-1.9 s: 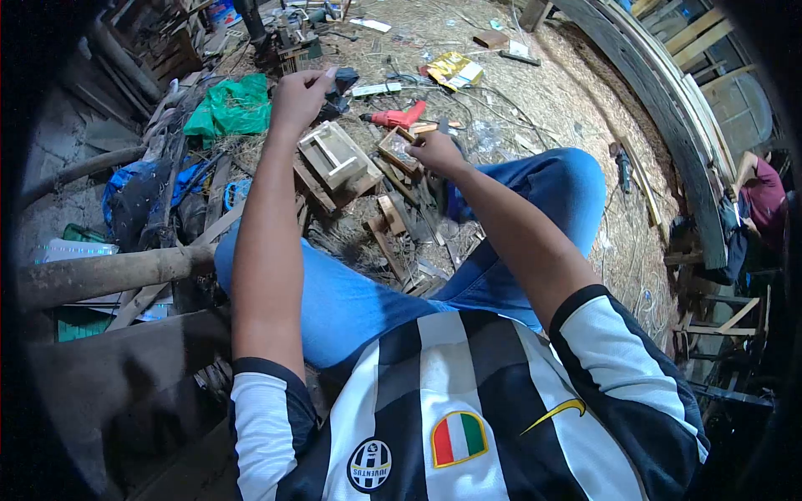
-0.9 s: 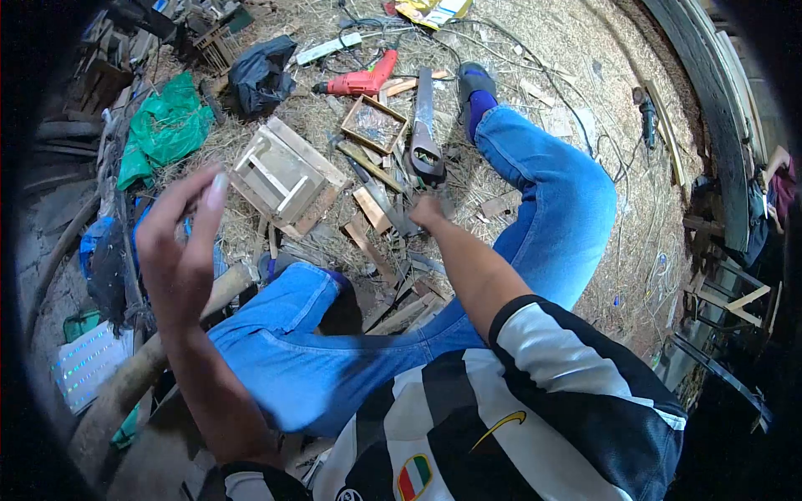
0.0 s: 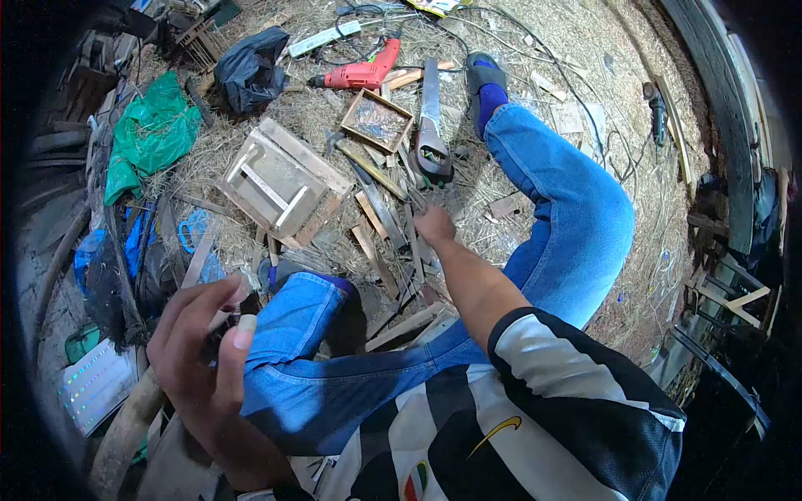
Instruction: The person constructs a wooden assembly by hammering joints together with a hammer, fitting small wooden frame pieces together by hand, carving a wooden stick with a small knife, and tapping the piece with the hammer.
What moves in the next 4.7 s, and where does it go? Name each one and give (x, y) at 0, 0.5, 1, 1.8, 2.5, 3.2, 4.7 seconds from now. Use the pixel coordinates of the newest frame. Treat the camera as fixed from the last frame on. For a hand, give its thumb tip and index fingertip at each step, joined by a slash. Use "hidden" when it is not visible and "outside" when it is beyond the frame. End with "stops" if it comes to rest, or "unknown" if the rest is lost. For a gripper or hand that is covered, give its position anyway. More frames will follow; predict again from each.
long thin wooden stick with a blue band: (414, 240) (414, 240) (417, 245) (383, 254) (285, 319) (247, 321) (402, 233)
left hand: (234, 329)/(227, 281) (244, 298)/(235, 254) (228, 308)/(221, 265) (193, 326)/(180, 295) (281, 312)/(273, 288) (209, 324)/(185, 298) (250, 263)/(239, 255)
right hand: (420, 221)/(424, 219) (426, 216)/(433, 206) (401, 212)/(404, 214) (369, 219)/(360, 218) (314, 303)/(312, 286) (283, 289)/(267, 270) (409, 238)/(405, 229)

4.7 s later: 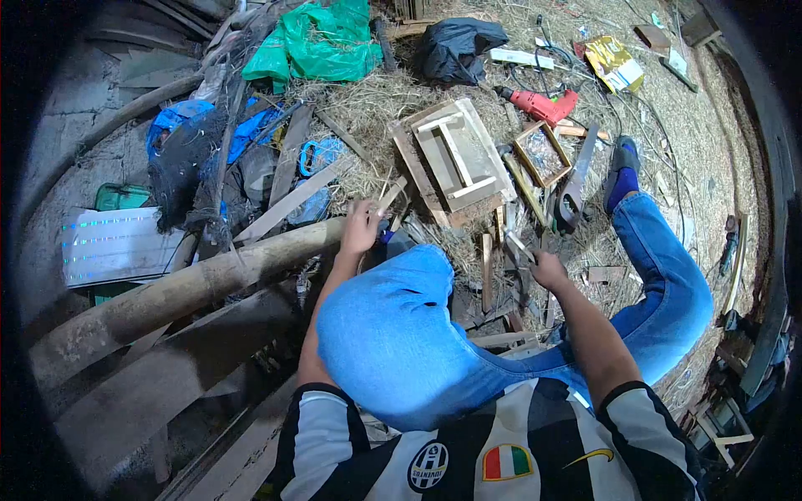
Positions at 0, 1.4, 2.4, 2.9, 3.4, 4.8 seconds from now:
I-shaped wooden frame piece with drilled holes: (455, 155) (455, 155) (458, 146) (471, 144) (482, 146) (479, 134)
bunch of short flat wooden slats: (388, 199) (371, 183) (395, 195) (388, 212) (376, 191) (447, 158)
left hand: (381, 215)/(372, 202) (388, 201)/(379, 202) (404, 210)/(390, 213) (389, 217)/(390, 230) (390, 213)/(382, 213) (462, 179)/(454, 187)
right hand: (534, 265)/(531, 256) (487, 173)/(494, 174) (467, 173)/(479, 168) (488, 172)/(498, 170) (499, 172)/(507, 172) (483, 178)/(488, 169)

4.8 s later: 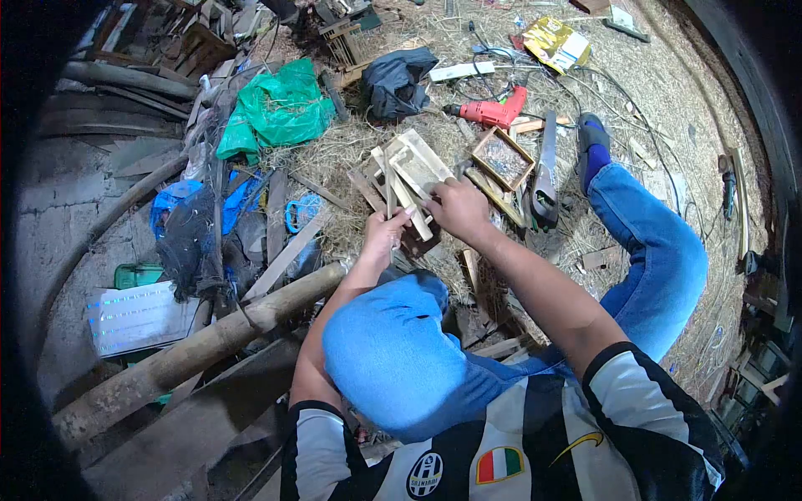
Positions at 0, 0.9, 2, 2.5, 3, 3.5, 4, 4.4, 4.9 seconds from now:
I-shaped wooden frame piece with drilled holes: (422, 163) (459, 185) (429, 178) (447, 252) (475, 263) (486, 264) (501, 263) (508, 265) (518, 275)
bunch of short flat wooden slats: (395, 194) (331, 245) (273, 191) (343, 175) (373, 164) (387, 165) (410, 159) (410, 163) (415, 163)
left hand: (413, 210)/(409, 218) (343, 257)/(339, 257) (371, 179)/(398, 176) (451, 196)/(440, 196) (474, 198)/(452, 199) (485, 204)/(465, 201) (510, 202)/(490, 202) (514, 213)/(496, 211) (523, 220)/(515, 220)
right hand: (430, 203)/(435, 194) (473, 215)/(481, 210) (530, 242)/(471, 249) (583, 178)/(549, 188) (559, 152)/(536, 128) (570, 168)/(549, 131) (579, 181)/(564, 132) (561, 185)/(558, 133) (557, 181)/(557, 125)

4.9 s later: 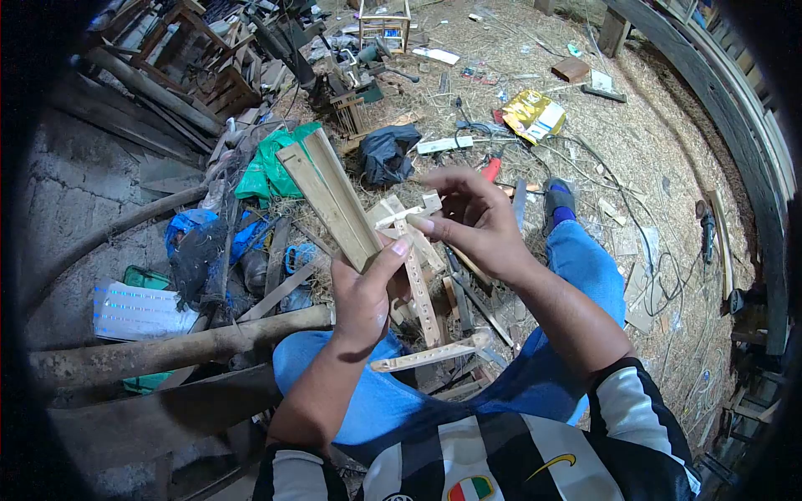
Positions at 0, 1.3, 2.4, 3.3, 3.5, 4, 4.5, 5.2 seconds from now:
I-shaped wooden frame piece with drilled holes: (419, 288) (446, 270) (452, 266) (442, 275) (437, 282) (417, 276) stops
bunch of short flat wooden slats: (341, 210) (316, 217) (323, 221) (311, 219) (309, 218) (302, 215) (299, 216) (294, 218)
left hand: (398, 242)/(399, 244) (389, 238)/(367, 216) (379, 243)/(369, 211) (364, 229)/(367, 219) (364, 230)/(366, 220) (359, 223)/(361, 220) stops
right hand: (423, 220)/(430, 188) (441, 203)/(441, 189) (446, 202)/(448, 187) (445, 206)/(440, 193) (454, 194)/(439, 186) (466, 191)/(440, 185) (459, 206)/(438, 189) (456, 218)/(436, 187)

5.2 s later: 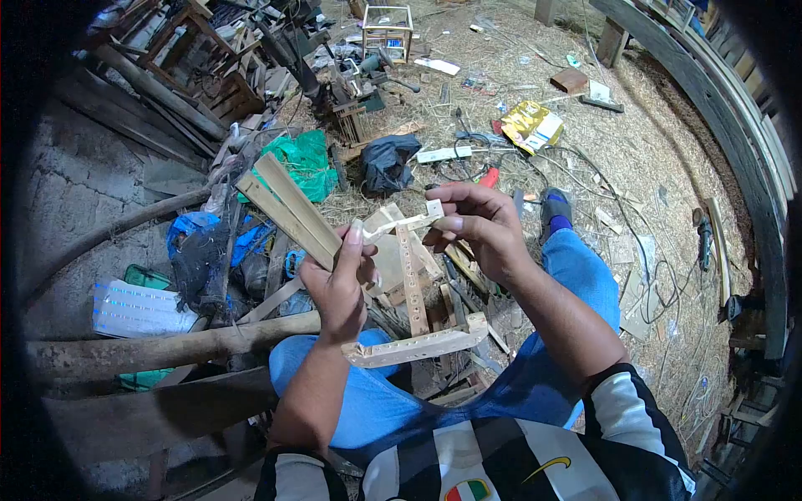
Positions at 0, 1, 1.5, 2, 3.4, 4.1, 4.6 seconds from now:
I-shaped wooden frame piece with drilled holes: (411, 278) (412, 279) (415, 279) (431, 277) (429, 295) (440, 288) (443, 286)
bunch of short flat wooden slats: (298, 219) (299, 220) (299, 221) (304, 222) (342, 225) stops
left hand: (354, 229)/(358, 224) (355, 229)/(358, 225) (355, 230)/(358, 227) (360, 235)/(366, 227) (391, 252)/(374, 224) (388, 251)/(376, 224) (383, 254)/(374, 224)

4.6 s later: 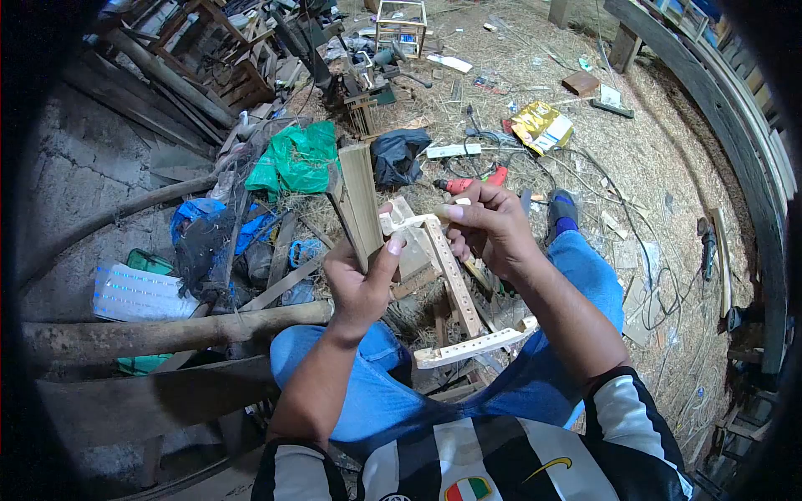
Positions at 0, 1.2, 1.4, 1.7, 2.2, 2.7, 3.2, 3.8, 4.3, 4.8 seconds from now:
I-shaped wooden frame piece with drilled holes: (454, 278) (417, 263) (404, 265) (368, 242) (360, 238) (342, 226) (379, 202) (398, 250) (415, 268) (430, 273)
bunch of short flat wooden slats: (360, 213) (383, 209) (376, 215) (334, 225) (323, 225) (276, 215) (332, 212) (301, 217) (303, 221) (309, 224)
left hand: (395, 243)/(387, 213) (399, 232)/(425, 232) (393, 229)/(416, 230) (353, 218)/(371, 222) (341, 212)/(355, 219) (350, 234)/(340, 209) (371, 234)/(376, 230) (366, 235)/(363, 226) (370, 240)/(368, 230) (379, 246)/(375, 235)
right hand: (451, 208)/(462, 210) (435, 208)/(448, 220) (429, 212)/(439, 224) (440, 219)/(423, 205) (425, 263)/(409, 230) (426, 244)/(422, 242) (450, 212)/(447, 200) (448, 217)/(441, 195) (451, 213)/(448, 200) (449, 213)/(452, 205)

